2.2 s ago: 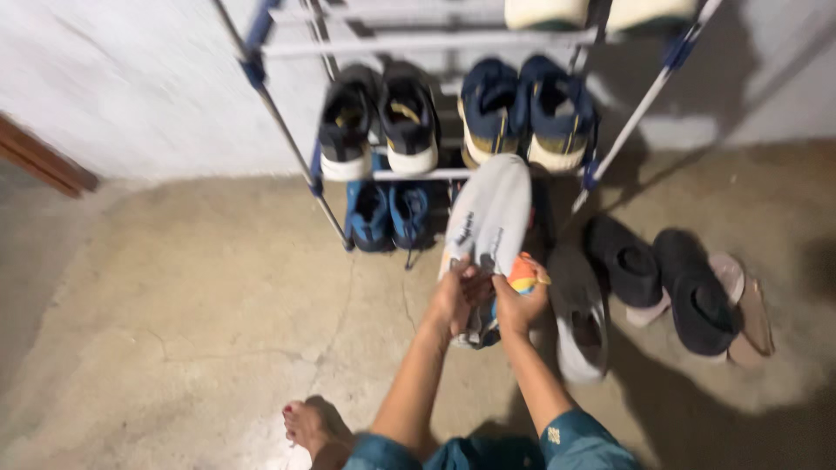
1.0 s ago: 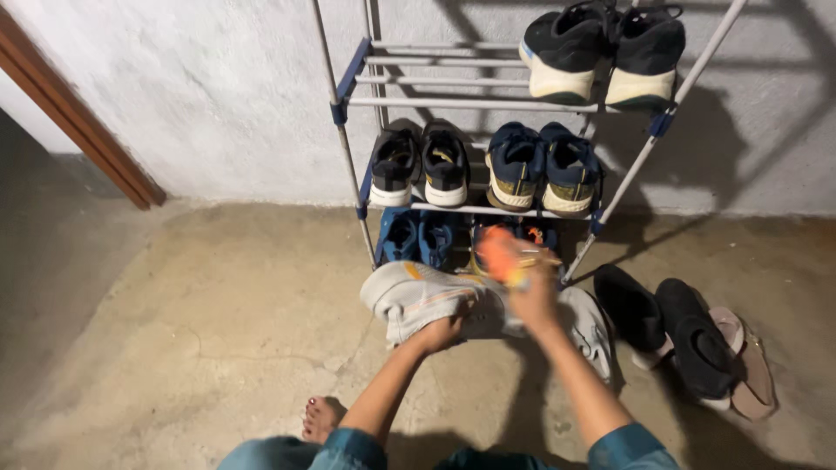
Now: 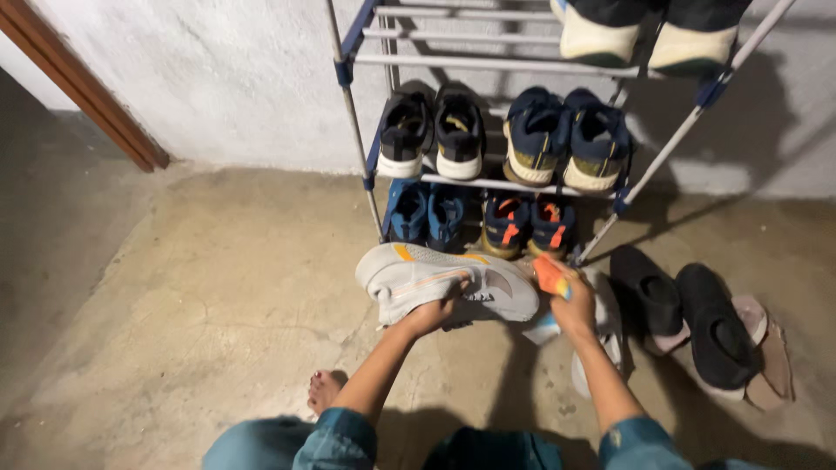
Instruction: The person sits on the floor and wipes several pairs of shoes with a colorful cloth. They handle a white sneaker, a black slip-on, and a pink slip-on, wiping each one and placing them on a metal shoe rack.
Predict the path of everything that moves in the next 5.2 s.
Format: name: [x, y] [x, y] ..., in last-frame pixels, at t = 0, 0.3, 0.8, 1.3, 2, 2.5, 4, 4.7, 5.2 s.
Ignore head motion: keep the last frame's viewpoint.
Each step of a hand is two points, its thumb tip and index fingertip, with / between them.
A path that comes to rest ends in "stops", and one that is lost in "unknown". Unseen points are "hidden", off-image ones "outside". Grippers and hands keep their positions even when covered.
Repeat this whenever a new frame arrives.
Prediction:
light grey sneaker with orange accents: [447, 281] [443, 269] [477, 249] [473, 268] [473, 319] [461, 321] [461, 380] [458, 286] [459, 282]
orange, yellow and blue cloth: [550, 283] [537, 306] [571, 286] [497, 272] [511, 339] [512, 327] [504, 372] [482, 278] [549, 259]
left hand: [457, 294]/[467, 275] [471, 264]/[473, 271] [377, 232]/[416, 228] [472, 273]/[492, 270] [456, 311]/[476, 311] [440, 311]/[460, 312] [457, 362]/[435, 383] [469, 294]/[462, 311] [464, 278]/[464, 294]
right hand: [547, 296]/[541, 262] [513, 300]/[528, 268] [549, 282]/[568, 265] [500, 285]/[494, 249] [515, 356]/[506, 315] [518, 347]/[518, 309] [510, 380]/[520, 370] [495, 292]/[478, 273] [551, 268]/[548, 241]

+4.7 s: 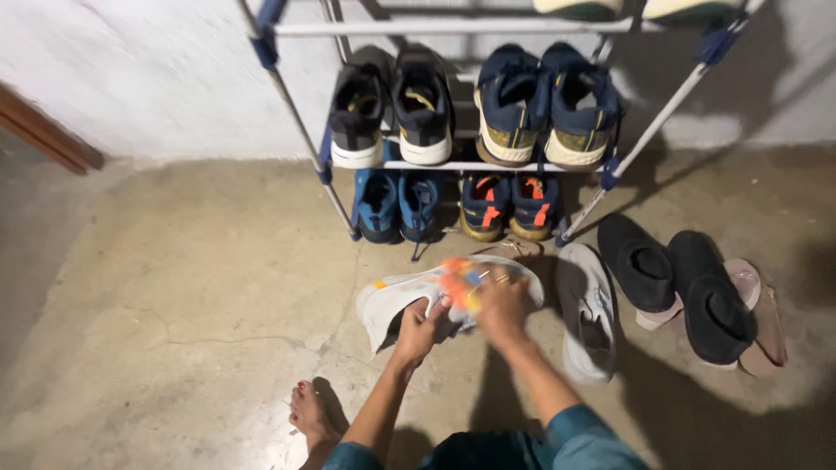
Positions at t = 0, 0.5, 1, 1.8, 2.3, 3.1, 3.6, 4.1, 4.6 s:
light grey sneaker with orange accents: [434, 292] [433, 293] [441, 307] [425, 282] [422, 273] [415, 264] [415, 265] [415, 271] [410, 286]
orange, yellow and blue cloth: [460, 283] [532, 260] [538, 292] [515, 251] [485, 265] [465, 255] [447, 300] [504, 230] [503, 235]
left hand: [446, 301]/[440, 320] [438, 289]/[439, 306] [448, 290]/[453, 295] [381, 257]/[438, 251] [376, 257]/[432, 240] [389, 252]/[440, 243] [386, 252]/[437, 247] [436, 284]/[451, 286] [449, 297]/[452, 275]
right hand: [475, 297]/[454, 278] [534, 270]/[530, 240] [540, 279]/[542, 263] [523, 277]/[499, 236] [493, 300]/[479, 244] [483, 292]/[461, 242] [469, 324]/[430, 297] [510, 257]/[501, 210] [504, 249]/[499, 203]

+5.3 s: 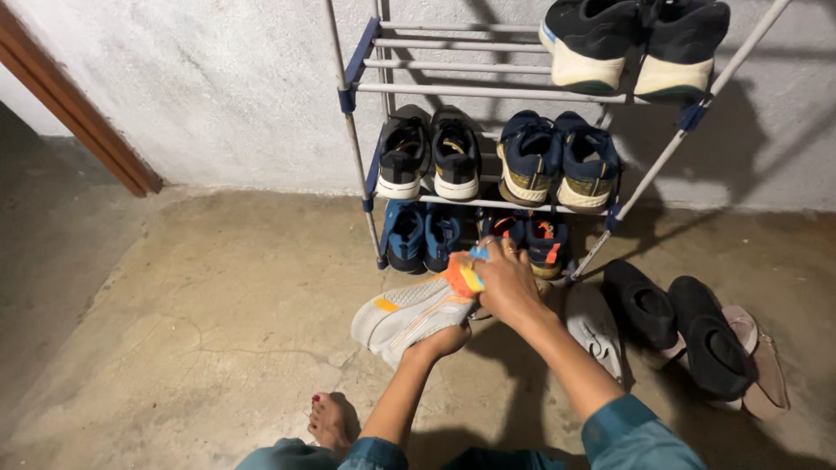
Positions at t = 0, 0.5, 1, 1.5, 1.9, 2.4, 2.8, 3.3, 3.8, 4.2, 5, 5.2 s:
light grey sneaker with orange accents: [428, 308] [420, 307] [426, 304] [439, 291] [467, 263] [466, 202] [456, 177] [425, 186] [440, 209] [442, 218] [445, 274] [465, 273]
orange, yellow and blue cloth: [465, 273] [413, 305] [475, 291] [525, 261] [525, 246] [482, 285] [480, 317] [499, 324] [494, 271] [480, 267] [525, 257] [492, 281]
left hand: [464, 319]/[474, 285] [460, 312]/[465, 283] [454, 319]/[464, 295] [457, 307]/[464, 313] [442, 261]/[465, 253] [434, 205]/[463, 188] [414, 192]/[435, 167] [399, 203]/[412, 173] [402, 213]/[419, 187] [408, 214]/[430, 196] [428, 247]/[470, 251] [432, 260]/[465, 258]
right hand: [467, 293]/[443, 271] [444, 320]/[431, 291] [489, 295]/[467, 273] [538, 289]/[523, 243] [518, 270]/[541, 219] [481, 301]/[490, 271] [490, 334]/[506, 303] [490, 331]/[508, 311] [502, 298]/[494, 265] [487, 283]/[489, 255] [522, 277]/[529, 245] [504, 291]/[493, 261]

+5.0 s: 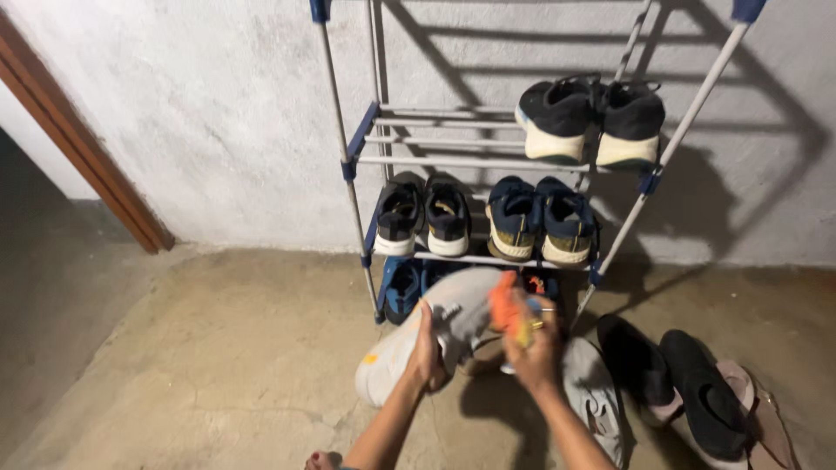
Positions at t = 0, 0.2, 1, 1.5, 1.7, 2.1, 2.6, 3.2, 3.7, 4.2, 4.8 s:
light grey sneaker with orange accents: [438, 326] [457, 326] [432, 349] [437, 345] [454, 338] [455, 320] [444, 312] [432, 345] [448, 340] [443, 327] [426, 266]
orange, yellow and blue cloth: [512, 308] [482, 332] [507, 303] [552, 311] [517, 300] [524, 291] [477, 333] [502, 298] [434, 359] [541, 304] [477, 386]
left hand: [421, 300]/[462, 304] [425, 312]/[457, 311] [469, 358]/[468, 336] [458, 341]/[459, 341] [428, 318]/[470, 319] [420, 308]/[461, 304] [429, 303]/[463, 301] [471, 356]/[475, 331] [473, 373]/[477, 347] [472, 332]/[461, 323] [402, 280]/[421, 260]
right hand: [511, 328]/[514, 297] [494, 342]/[482, 313] [511, 311]/[494, 287] [560, 320]/[547, 290] [523, 332]/[511, 293] [525, 324]/[528, 279] [498, 348]/[487, 326] [514, 315]/[503, 292] [462, 372]/[424, 359] [554, 327]/[550, 280] [485, 395]/[475, 377]

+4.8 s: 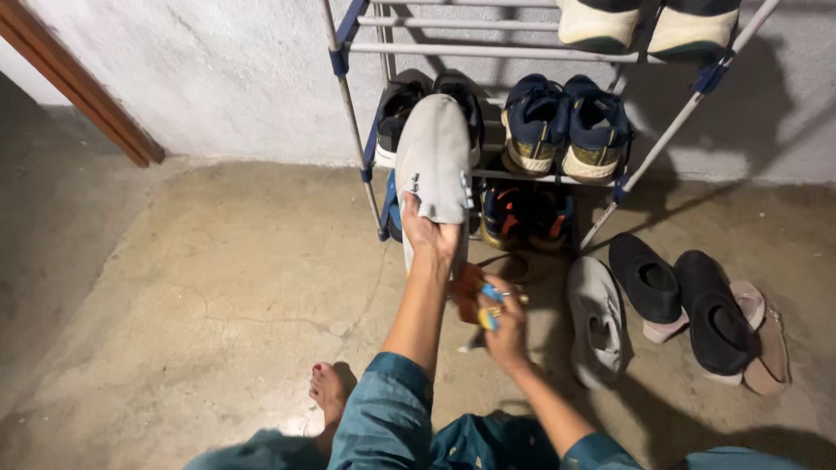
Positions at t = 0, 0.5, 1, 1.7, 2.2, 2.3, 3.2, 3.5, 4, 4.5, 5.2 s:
light grey sneaker with orange accents: [434, 176] [456, 144] [455, 62] [397, 2] outside outside outside stops
light grey sneaker: [596, 320] [596, 320] [596, 320] [596, 320] [596, 320] [596, 320] [596, 320] [596, 320] [596, 320] [574, 313] [513, 283]
orange, yellow and blue cloth: [478, 298] [470, 297] [487, 126] [426, 53] [412, 31] [411, 36] [633, 277] [632, 329] [598, 334] [584, 343] [535, 312]
left hand: [405, 188]/[426, 168] [429, 134]/[463, 116] [447, 1]/outside [360, 38]/[349, 36] [344, 42]/[341, 40] [343, 52]/[336, 42] [516, 311]/[509, 277] [546, 340]/[543, 306] [528, 359]/[522, 330] [520, 318]/[500, 300] [469, 265]/[481, 274]
right hand: [486, 306]/[477, 289] [465, 263]/[471, 244] [492, 124]/[491, 99] [431, 48]/[434, 20] [412, 26]/outside [413, 35]/outside [634, 283]/[645, 263] [633, 326]/[651, 309] [584, 357]/[602, 326] [579, 356]/[594, 345] [518, 312]/[536, 311]

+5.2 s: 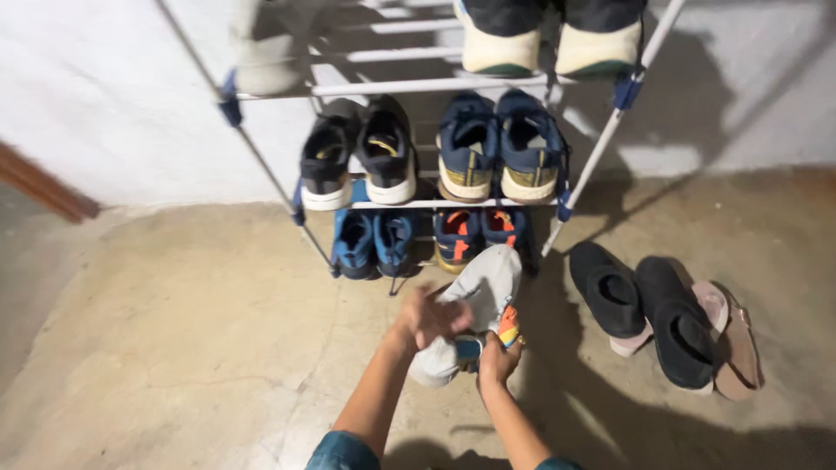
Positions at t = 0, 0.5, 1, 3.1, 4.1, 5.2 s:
light grey sneaker: [473, 307] [437, 266] [431, 253] [388, 299] [409, 302] [415, 269]
orange, yellow and blue cloth: [507, 329] [482, 303] [473, 339] [483, 257] [522, 257] [515, 260]
left hand: [431, 287]/[445, 295] [409, 266]/[439, 283] [369, 245]/[420, 232] [411, 278]/[427, 256] [454, 303]/[454, 280] [382, 256]/[430, 255]
right hand: [489, 331]/[509, 328] [463, 314]/[478, 295] [465, 330]/[475, 296] [497, 279]/[490, 242] [529, 275]/[523, 240] [527, 288]/[507, 244]

